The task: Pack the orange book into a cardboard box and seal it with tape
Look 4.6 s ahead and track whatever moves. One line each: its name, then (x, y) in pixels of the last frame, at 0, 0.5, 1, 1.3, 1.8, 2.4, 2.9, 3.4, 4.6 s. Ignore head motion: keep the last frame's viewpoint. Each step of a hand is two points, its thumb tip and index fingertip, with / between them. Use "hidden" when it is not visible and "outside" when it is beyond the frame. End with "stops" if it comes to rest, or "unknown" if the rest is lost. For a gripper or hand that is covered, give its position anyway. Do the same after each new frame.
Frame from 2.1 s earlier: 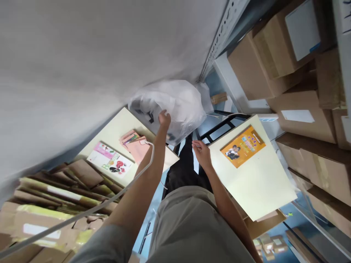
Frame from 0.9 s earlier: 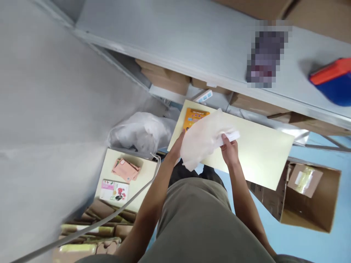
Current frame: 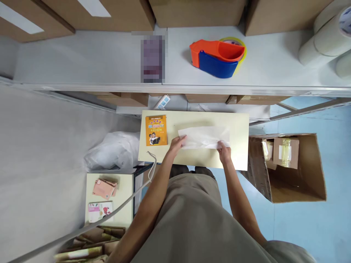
white foam wrapping sheet: (203, 137) (195, 136) (191, 136) (190, 137) (190, 140) (192, 140) (191, 140) (191, 140) (179, 139)
left hand: (188, 136)/(186, 138) (184, 144)/(178, 145) (179, 145)/(178, 143) (175, 149)/(177, 140) (175, 150)/(177, 141) (174, 150)/(176, 140) (179, 148)/(177, 137) (184, 151)/(186, 137) (147, 139)/(148, 141)
right hand: (219, 142)/(219, 141) (220, 140)/(220, 144) (206, 141)/(205, 139) (201, 146)/(201, 141) (205, 153)/(203, 151) (181, 146)/(183, 136) (200, 149)/(205, 138) (200, 150)/(203, 139) (161, 138)/(166, 135)

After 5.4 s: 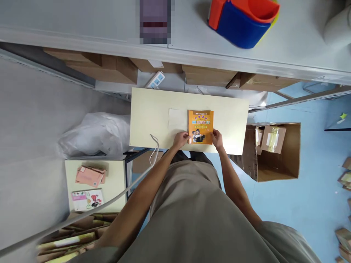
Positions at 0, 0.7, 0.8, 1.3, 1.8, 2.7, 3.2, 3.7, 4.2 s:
white foam wrapping sheet: (180, 121) (180, 123) (181, 122) (199, 121) (199, 124) (155, 114) (140, 106) (135, 107) (130, 109)
orange book: (201, 127) (199, 128) (199, 127) (201, 127) (200, 127) (163, 118) (149, 110) (149, 111) (149, 113)
left hand: (191, 136)/(190, 137) (173, 131)/(169, 131) (174, 130)/(172, 133) (201, 134)/(202, 135) (189, 129)/(187, 126) (152, 120)/(154, 120) (139, 111)/(141, 111) (133, 137)/(133, 136) (121, 192)/(122, 191)
right hand: (210, 130)/(210, 131) (208, 133)/(211, 133) (208, 133)/(211, 133) (207, 128)/(210, 132) (203, 129)/(209, 129) (169, 121)/(175, 121) (156, 114)/(163, 114) unknown

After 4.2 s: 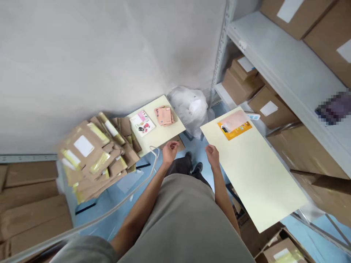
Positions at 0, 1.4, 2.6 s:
flattened cardboard box with squarish white label: (85, 148) (85, 148) (93, 151)
left hand: (178, 144)/(178, 144) (109, 182)/(96, 166) (70, 176)/(67, 181)
right hand: (205, 146)/(207, 145) (119, 164)/(125, 162) (119, 166)/(126, 165)

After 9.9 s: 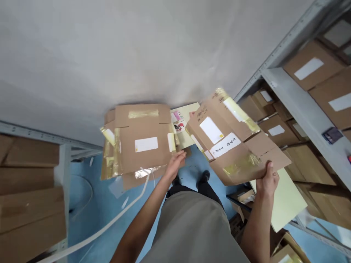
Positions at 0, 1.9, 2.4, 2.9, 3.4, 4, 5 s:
cardboard box with handwriting and white labels: (233, 140) (303, 173) (308, 171) (309, 178) (319, 177) (316, 175) outside
left hand: (181, 151)/(182, 150) (303, 141)/(296, 151) (308, 151)/(294, 151) (304, 162)/(289, 158) (308, 159)/(297, 150) (307, 160)/(302, 159) outside
right hand: (271, 163)/(267, 160) (325, 208)/(323, 205) (330, 195)/(322, 195) (332, 191)/(325, 192) (346, 207)/(343, 205) (340, 199)/(329, 198) outside

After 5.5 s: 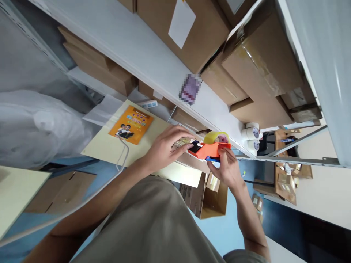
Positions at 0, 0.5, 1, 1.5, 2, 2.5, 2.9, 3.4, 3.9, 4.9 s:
cardboard box with handwriting and white labels: (189, 152) (178, 140) (172, 145) (180, 146) (183, 147) (184, 149) (188, 152) (195, 154) (182, 155) (182, 158)
orange and blue tape dispenser: (210, 150) (193, 156) (195, 159) (194, 137) (192, 136) (193, 142) (205, 153) (203, 157) (228, 170) (211, 173)
left hand: (192, 144)/(196, 138) (177, 146)/(174, 147) (166, 144)/(166, 146) (172, 136)/(170, 140) (174, 141)/(169, 142) (180, 147)/(184, 137) (177, 150)/(182, 138) (183, 143)/(179, 141) (168, 142)/(164, 141) (167, 145)/(164, 145)
right hand: (208, 159)/(212, 150) (196, 167)/(199, 154) (190, 159)/(206, 166) (188, 134)/(206, 145) (186, 134)/(201, 145) (187, 140)/(205, 149) (200, 151)/(213, 158) (200, 154)/(206, 160) (225, 169)/(229, 174) (207, 172)/(210, 174)

